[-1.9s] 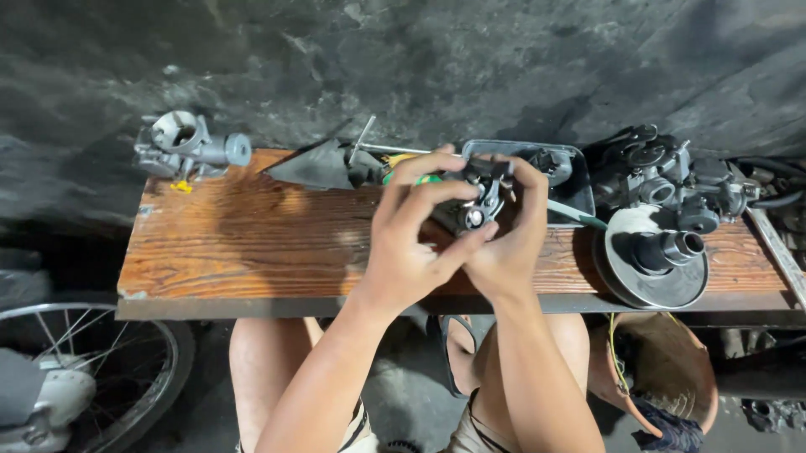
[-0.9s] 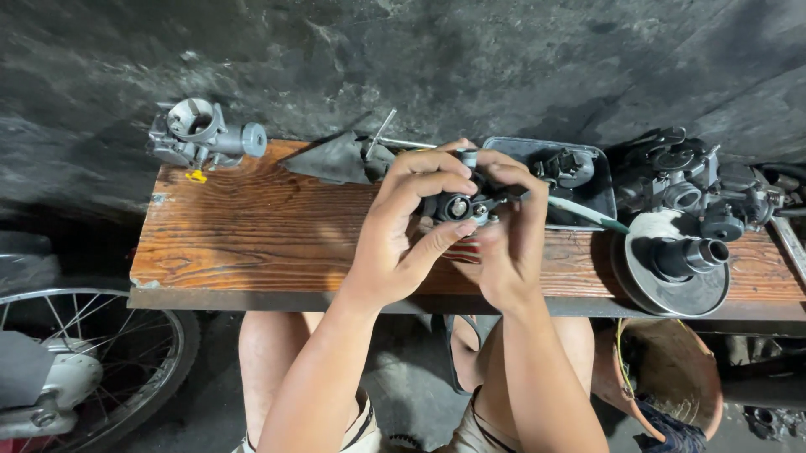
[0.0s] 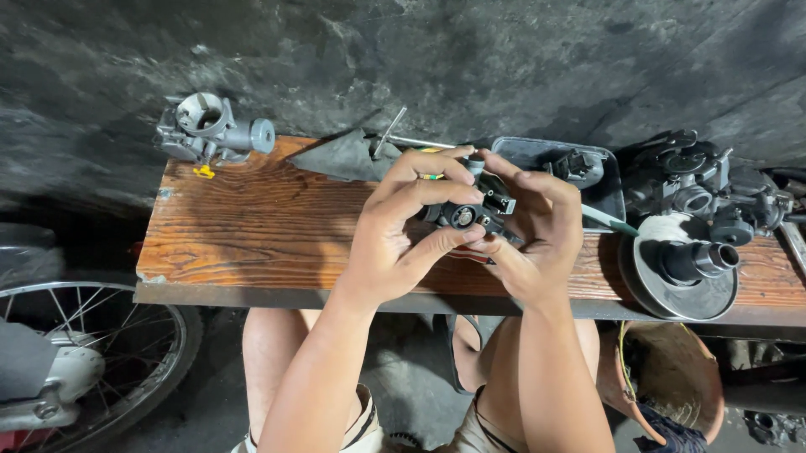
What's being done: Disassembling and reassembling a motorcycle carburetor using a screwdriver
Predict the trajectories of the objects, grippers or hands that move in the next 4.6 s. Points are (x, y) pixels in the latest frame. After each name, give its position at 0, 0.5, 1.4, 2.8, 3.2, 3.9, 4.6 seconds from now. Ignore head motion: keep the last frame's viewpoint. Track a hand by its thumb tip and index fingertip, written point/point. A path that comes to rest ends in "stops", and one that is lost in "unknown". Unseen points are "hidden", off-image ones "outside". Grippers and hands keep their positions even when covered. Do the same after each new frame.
grey and black carburetor body: (469, 205) (481, 226) (469, 198) (468, 192) (473, 198) (466, 215) (459, 210)
left hand: (479, 231)/(474, 197) (496, 242)/(512, 212) (445, 190)/(456, 143) (494, 223)/(469, 160) (498, 230)/(479, 155) (487, 251)/(482, 165) (492, 250)/(474, 173)
right hand: (474, 234)/(522, 184) (531, 221)/(523, 195) (466, 223)/(503, 188) (492, 223)/(528, 223) (515, 230)/(546, 194) (503, 246)/(519, 219) (503, 235)/(515, 220)

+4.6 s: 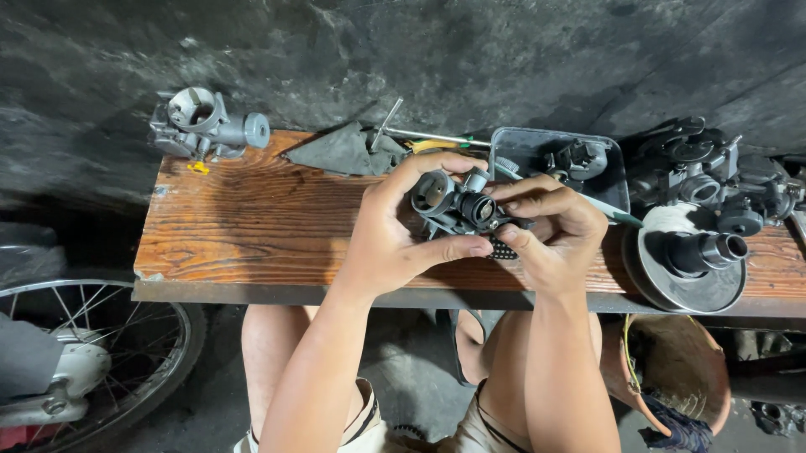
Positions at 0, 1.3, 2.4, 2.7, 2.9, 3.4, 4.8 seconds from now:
grey and black carburetor body: (456, 204) (375, 194) (378, 187) (381, 189) (382, 188) (375, 187) (381, 187)
screwdriver with American flag handle: (497, 249) (503, 248) (481, 235) stops
left hand: (490, 246)/(471, 166) (395, 213)/(386, 168) (371, 210)/(402, 160) (396, 192)/(412, 163) (400, 195)/(413, 161) (408, 192)/(403, 157) (394, 204)/(409, 163)
right hand: (502, 230)/(514, 213) (496, 261)/(492, 229) (483, 243)/(497, 217) (499, 235)/(522, 211) (504, 236)/(518, 225) (502, 231)/(516, 223) (482, 244)/(508, 223)

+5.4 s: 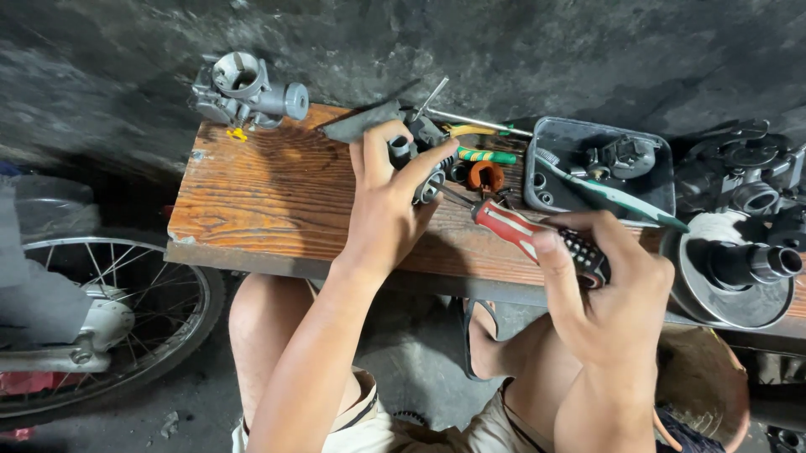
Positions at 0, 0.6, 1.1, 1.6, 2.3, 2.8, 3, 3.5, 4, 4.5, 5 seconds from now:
screwdriver with American flag handle: (521, 230) (543, 216) (522, 209) (528, 217) (523, 221) (522, 212) (525, 211) (524, 211) (524, 213) (529, 219) (529, 209)
left hand: (428, 187)/(452, 145) (446, 189)/(466, 148) (432, 185)/(451, 144) (421, 182)/(452, 143) (427, 180)/(446, 143) (431, 186)/(446, 145) (427, 185)/(444, 142) (425, 184)/(444, 143) (424, 192)/(444, 145) (425, 196)/(451, 149) (408, 202)/(447, 146)
right hand: (546, 235)/(555, 232) (569, 227)/(605, 196) (557, 224)/(550, 207) (540, 241)/(560, 200) (527, 243)/(563, 198) (548, 231)/(577, 176) (537, 233)/(575, 194) (537, 238)/(608, 160) (540, 230)/(592, 174) (536, 231)/(594, 171) (543, 244)/(577, 173)

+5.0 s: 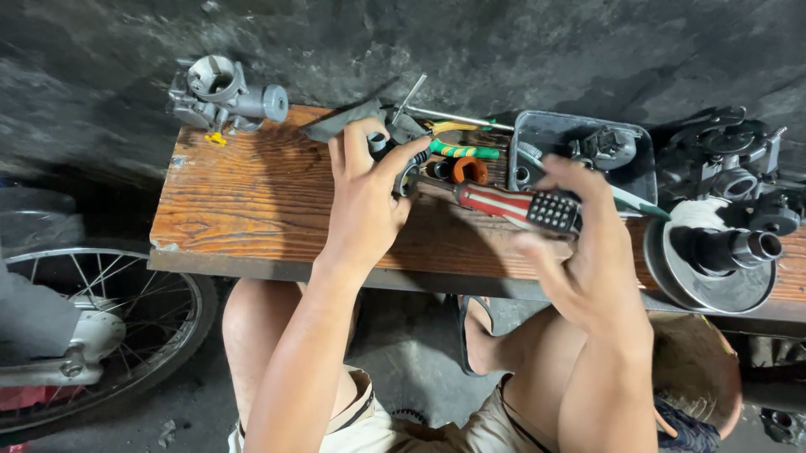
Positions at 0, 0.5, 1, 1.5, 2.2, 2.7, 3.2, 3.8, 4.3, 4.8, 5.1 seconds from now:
grey and black carburetor body: (399, 161) (400, 165) (400, 163) (400, 164) (407, 166) (398, 165) (413, 171) (430, 177) (435, 178) stops
screwdriver with American flag handle: (506, 204) (501, 209) (498, 216) (497, 212) (517, 203) (516, 216) (495, 231) hidden hidden hidden hidden
small round metal choke plate: hidden hidden hidden hidden hidden (403, 176) (420, 183) hidden hidden hidden hidden
left hand: (391, 202)/(425, 144) (392, 197)/(427, 145) (382, 206)/(427, 146) (391, 197)/(426, 146) (394, 202)/(433, 147) (416, 174)/(422, 140) (426, 186)/(439, 144) (434, 201)/(456, 156) (438, 214)/(459, 160) (427, 201)/(460, 153) (443, 188)/(462, 157)
right hand: (520, 238)/(552, 166) (542, 213)/(559, 164) (536, 227)/(539, 187) (534, 210)/(543, 175) (539, 202)/(550, 188) (541, 216)/(546, 209) (505, 246)/(498, 221) (446, 191)/(446, 185) (451, 194)/(450, 198) stops

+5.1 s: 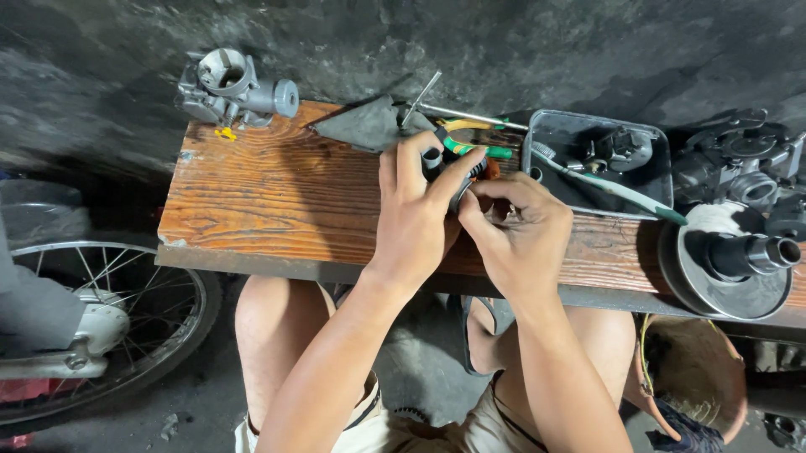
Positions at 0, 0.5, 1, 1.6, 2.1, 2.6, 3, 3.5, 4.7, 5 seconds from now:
grey and black carburetor body: (453, 174) (424, 165) (414, 152) (414, 155) (417, 157) (415, 155) (416, 156) (418, 156) (410, 157) (409, 157)
screwdriver with American flag handle: hidden (507, 239) (532, 214) (529, 209) (536, 204) (534, 204) (522, 217) (497, 212) (520, 226) (520, 233)
small round metal choke plate: hidden (430, 178) (421, 166) (423, 171) hidden hidden hidden hidden (448, 207) (448, 207)
left hand: (457, 187)/(479, 155) (435, 180)/(450, 140) (430, 167)/(442, 124) (426, 171)/(442, 125) (420, 188)/(445, 129) (420, 191)/(441, 131) (427, 188)/(447, 131) (415, 192)/(447, 139) (421, 174)/(438, 135) (419, 171)/(435, 132)
right hand: (463, 192)/(467, 195) (509, 257)/(513, 221) (544, 225)/(546, 204) (525, 222)/(542, 191) (531, 231)/(609, 151) (531, 219)/(579, 165) (506, 241)/(530, 203) (504, 221)/(510, 205) (506, 238)/(521, 213) (507, 247)/(518, 218)

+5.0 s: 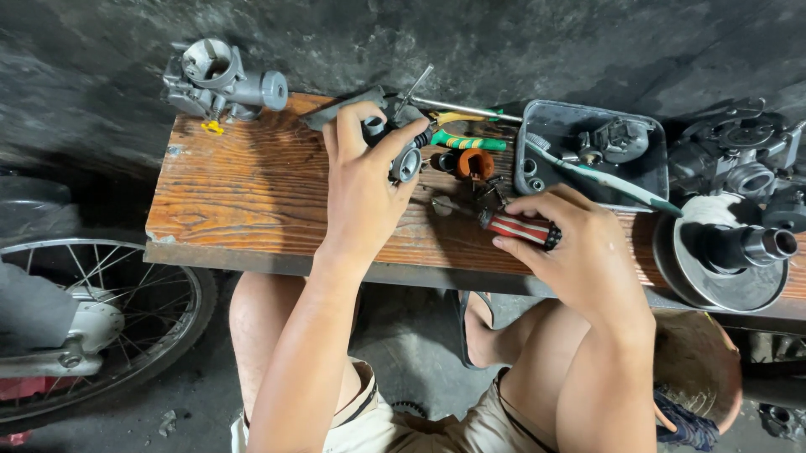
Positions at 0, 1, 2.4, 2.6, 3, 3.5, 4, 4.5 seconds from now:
grey and black carburetor body: (399, 150) (449, 183) (458, 167) (467, 171) (476, 185) (471, 191) (470, 189) (456, 192)
left hand: (410, 164)/(424, 124) (466, 206)/(440, 170) (466, 173)/(458, 129) (482, 184)/(464, 132) (456, 180)/(458, 173) (445, 177)/(451, 194) (445, 183)/(452, 183) (475, 224)/(480, 136)
right hand: (499, 241)/(510, 211) (495, 202)/(499, 168) (459, 204)/(495, 153) (460, 208)/(495, 157) (466, 216)/(491, 176) (469, 224)/(487, 183) (466, 220)/(485, 172) (468, 217)/(478, 174)

